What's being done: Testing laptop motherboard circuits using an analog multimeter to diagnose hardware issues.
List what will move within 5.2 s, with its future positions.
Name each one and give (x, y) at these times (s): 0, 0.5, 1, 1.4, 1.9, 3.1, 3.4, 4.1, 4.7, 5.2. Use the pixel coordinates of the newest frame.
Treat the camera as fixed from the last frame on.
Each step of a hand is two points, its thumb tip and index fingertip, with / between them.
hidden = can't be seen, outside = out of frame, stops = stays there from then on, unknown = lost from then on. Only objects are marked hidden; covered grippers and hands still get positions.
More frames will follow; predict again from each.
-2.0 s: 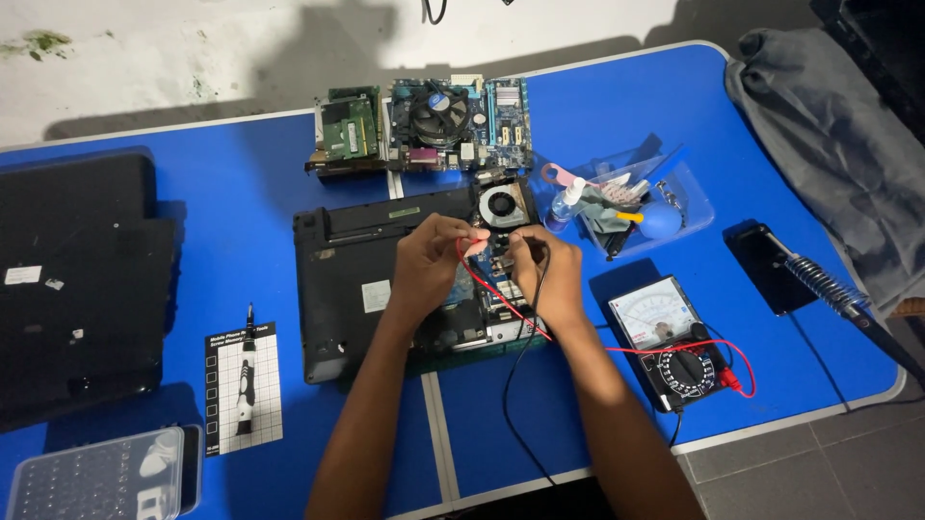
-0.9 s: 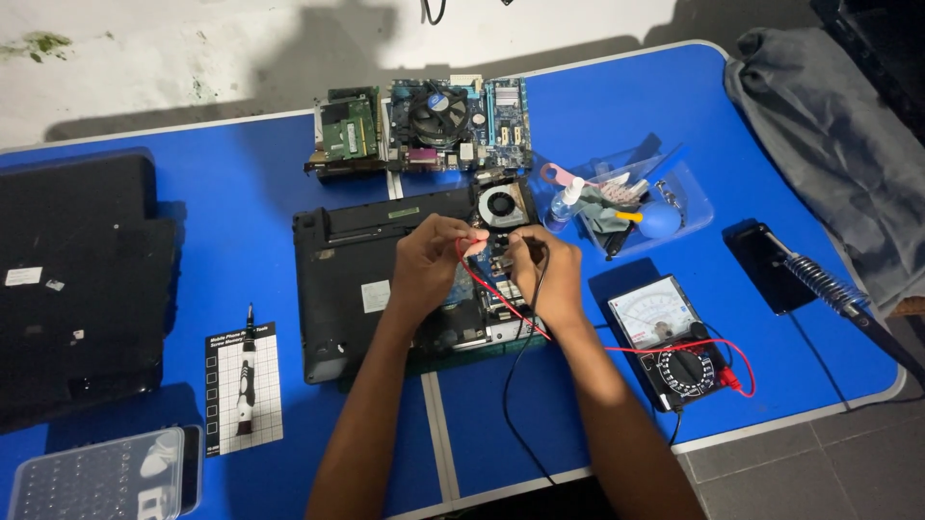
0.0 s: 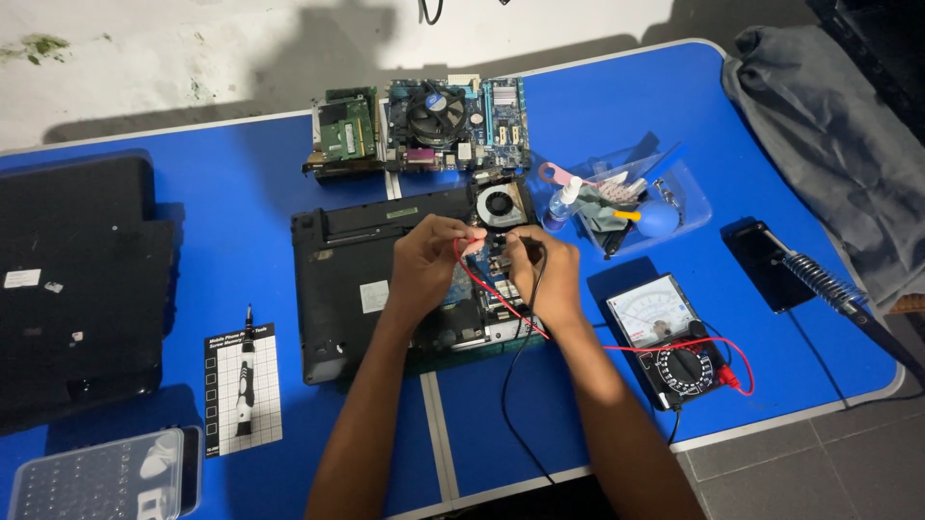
right hand: (512, 236)/(502, 246) (504, 243)/(497, 234) (505, 245)/(494, 236) (506, 245)/(496, 236) (504, 244)/(496, 238) (536, 235)/(526, 244) stops

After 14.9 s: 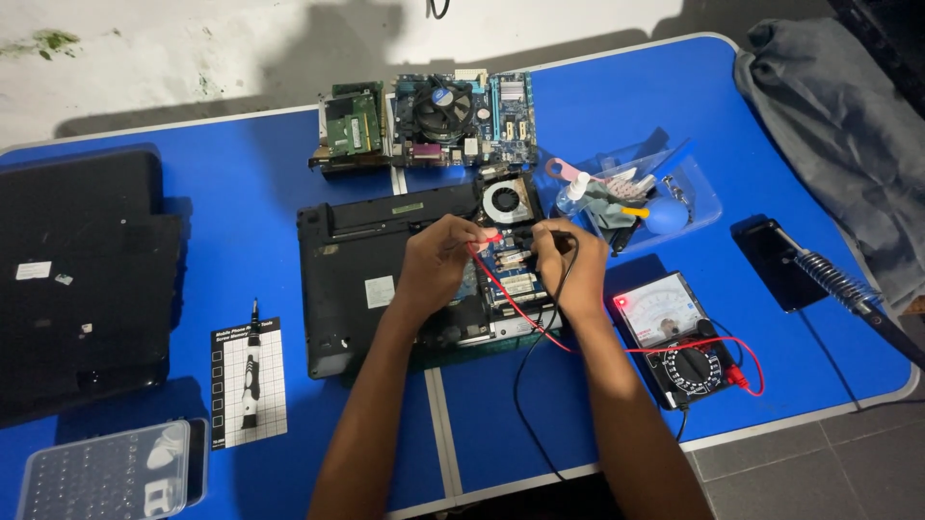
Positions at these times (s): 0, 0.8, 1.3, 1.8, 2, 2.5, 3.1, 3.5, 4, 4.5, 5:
right hand: (540, 227)/(530, 244) (539, 227)/(529, 244) (541, 228)/(529, 247) (541, 226)/(528, 244) (543, 226)/(528, 244) (541, 228)/(531, 243) (539, 228)/(530, 245) (539, 228)/(529, 243) (552, 228)/(544, 235) (556, 236)/(548, 244) (555, 238)/(548, 250)

